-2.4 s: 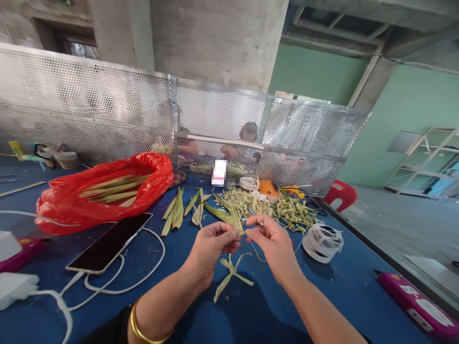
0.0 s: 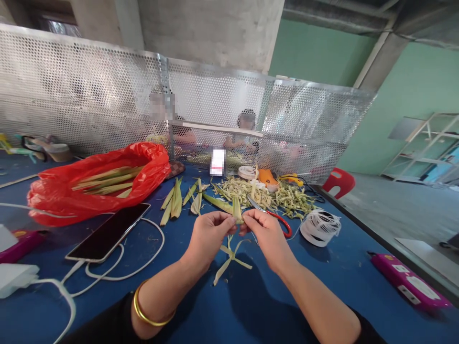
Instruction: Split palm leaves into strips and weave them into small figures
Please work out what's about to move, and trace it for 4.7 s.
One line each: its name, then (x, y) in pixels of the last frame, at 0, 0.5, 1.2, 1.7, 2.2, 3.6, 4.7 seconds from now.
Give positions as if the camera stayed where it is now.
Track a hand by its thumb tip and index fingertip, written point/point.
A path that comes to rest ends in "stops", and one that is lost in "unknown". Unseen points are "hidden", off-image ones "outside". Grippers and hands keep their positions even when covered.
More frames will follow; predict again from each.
left hand: (239, 217)/(237, 225) (238, 218)/(238, 227) (239, 218)/(238, 224) (240, 220)/(241, 225) (240, 216)/(240, 225) (238, 222)/(238, 215) (239, 221)/(241, 228)
right hand: (244, 216)/(242, 222) (243, 221)/(241, 223) (242, 222)/(240, 225) (242, 221)/(247, 217) (244, 220)/(251, 222) (245, 218)/(248, 211) (246, 220)/(246, 211)

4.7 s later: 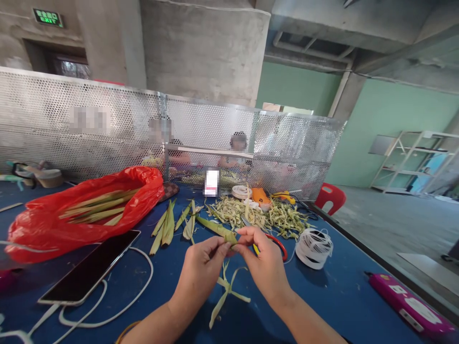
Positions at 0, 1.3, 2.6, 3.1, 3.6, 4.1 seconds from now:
left hand: (231, 246)/(234, 254) (231, 249)/(232, 249) (228, 248)/(227, 249) (233, 244)/(231, 245) (234, 247)/(234, 247) (234, 245)/(227, 248)
right hand: (239, 245)/(239, 235) (241, 249)/(237, 249) (237, 245)/(233, 249) (239, 242)/(238, 247) (239, 242)/(238, 235) (238, 244)/(236, 244)

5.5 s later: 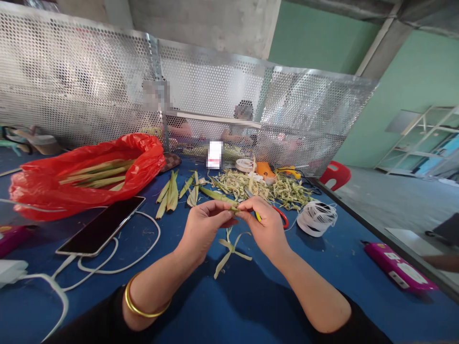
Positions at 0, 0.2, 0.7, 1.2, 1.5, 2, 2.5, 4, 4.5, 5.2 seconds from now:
green palm leaf piece: (234, 209) (236, 209) (235, 208) (236, 212) (236, 211) (235, 211) (240, 210) (234, 213) (240, 217) (239, 213)
left hand: (237, 212)/(234, 211) (238, 212)/(235, 212) (236, 211)/(235, 214) (240, 214)/(237, 214) (236, 211)/(233, 213) (238, 212)/(234, 215) (243, 213)/(241, 217) (233, 215)/(233, 224) (239, 219)/(245, 227) (239, 212)/(238, 219)
right hand: (241, 211)/(239, 213) (242, 209)/(241, 215) (240, 210)/(239, 213) (243, 212)/(241, 218) (238, 213)/(236, 215) (242, 212)/(239, 217) (242, 207)/(242, 215) (236, 216)/(235, 218) (239, 220)/(239, 221) (243, 211)/(243, 218)

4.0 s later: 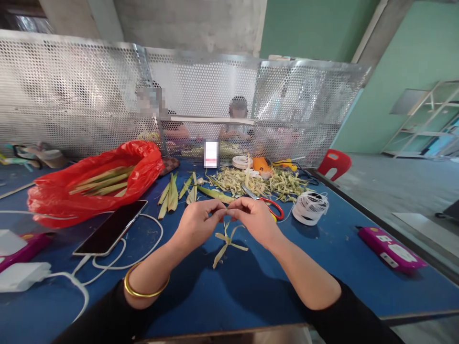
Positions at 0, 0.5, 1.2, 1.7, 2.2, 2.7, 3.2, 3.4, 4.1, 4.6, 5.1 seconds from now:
right hand: (228, 211)/(228, 213) (230, 215)/(231, 215) (233, 206)/(234, 212) (226, 213)/(226, 216) (228, 212)/(228, 217) (229, 206)/(226, 226) (227, 213)/(230, 222) (230, 212)/(231, 220) (227, 214)/(228, 214) (233, 210)/(232, 217) (233, 210)/(231, 217)

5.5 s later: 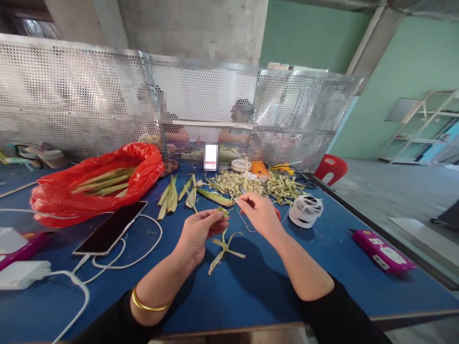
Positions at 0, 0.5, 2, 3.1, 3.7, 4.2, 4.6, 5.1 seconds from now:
green palm leaf piece: (223, 212) (219, 199) (209, 199) (213, 199) (220, 204) (230, 211) (244, 221) (243, 224)
red and yellow scissors: (267, 209) (257, 205) (238, 217) (241, 213) (256, 196) (277, 192) (332, 256) (311, 243)
thin white string piece: (248, 227) (248, 227) (248, 227) (248, 227) (248, 227) (255, 228) (263, 225) (261, 226)
left hand: (226, 212)/(223, 215) (219, 197)/(217, 199) (214, 197)/(213, 199) (214, 198)/(212, 199) (219, 200)/(218, 204) (233, 212)/(230, 214) (247, 225)/(243, 227) (245, 228)/(243, 229)
right hand: (242, 205)/(241, 206) (266, 211)/(261, 201) (235, 222)/(230, 208) (238, 217)/(236, 204) (258, 201)/(257, 187) (270, 190)/(267, 187) (314, 237)/(313, 253) (292, 233)/(304, 246)

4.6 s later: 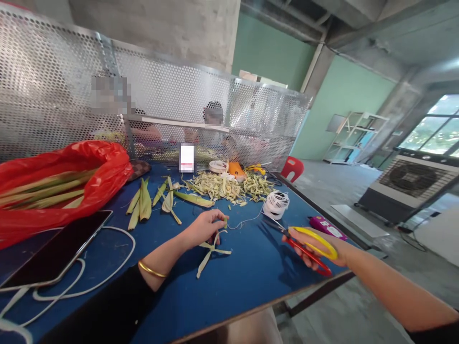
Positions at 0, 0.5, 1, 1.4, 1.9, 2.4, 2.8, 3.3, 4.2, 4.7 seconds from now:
green palm leaf piece: (226, 220) (225, 223) (224, 224) (217, 216) (215, 209) (218, 206) (219, 213) (212, 226) (210, 220) (211, 219)
red and yellow scissors: (298, 240) (282, 232) (271, 225) (231, 197) stops
cross-shaped woven leaf figure: (212, 249) (212, 249) (212, 249) (212, 249) (212, 249) (212, 249) (215, 250) (211, 227) (207, 220) (211, 220)
thin white string piece: (242, 223) (241, 223) (239, 224) (231, 228) (228, 228) (230, 227) (231, 226) hidden hidden hidden
left hand: (229, 224)/(225, 226) (227, 227)/(225, 228) (226, 225)/(224, 227) (218, 215)/(217, 219) (219, 210)/(217, 212) (215, 216)/(212, 220) (213, 252)/(210, 253) (206, 220)/(204, 224) (207, 216)/(207, 215) (213, 216)/(212, 214)
right hand: (285, 226)/(284, 240) (268, 226)/(277, 236) (259, 223)/(262, 225) (234, 201)/(231, 192) (214, 212)/(216, 209) (220, 208)/(221, 206) (221, 213)/(221, 215) (217, 225)/(218, 229) (216, 220)/(216, 223) (217, 217)/(214, 220)

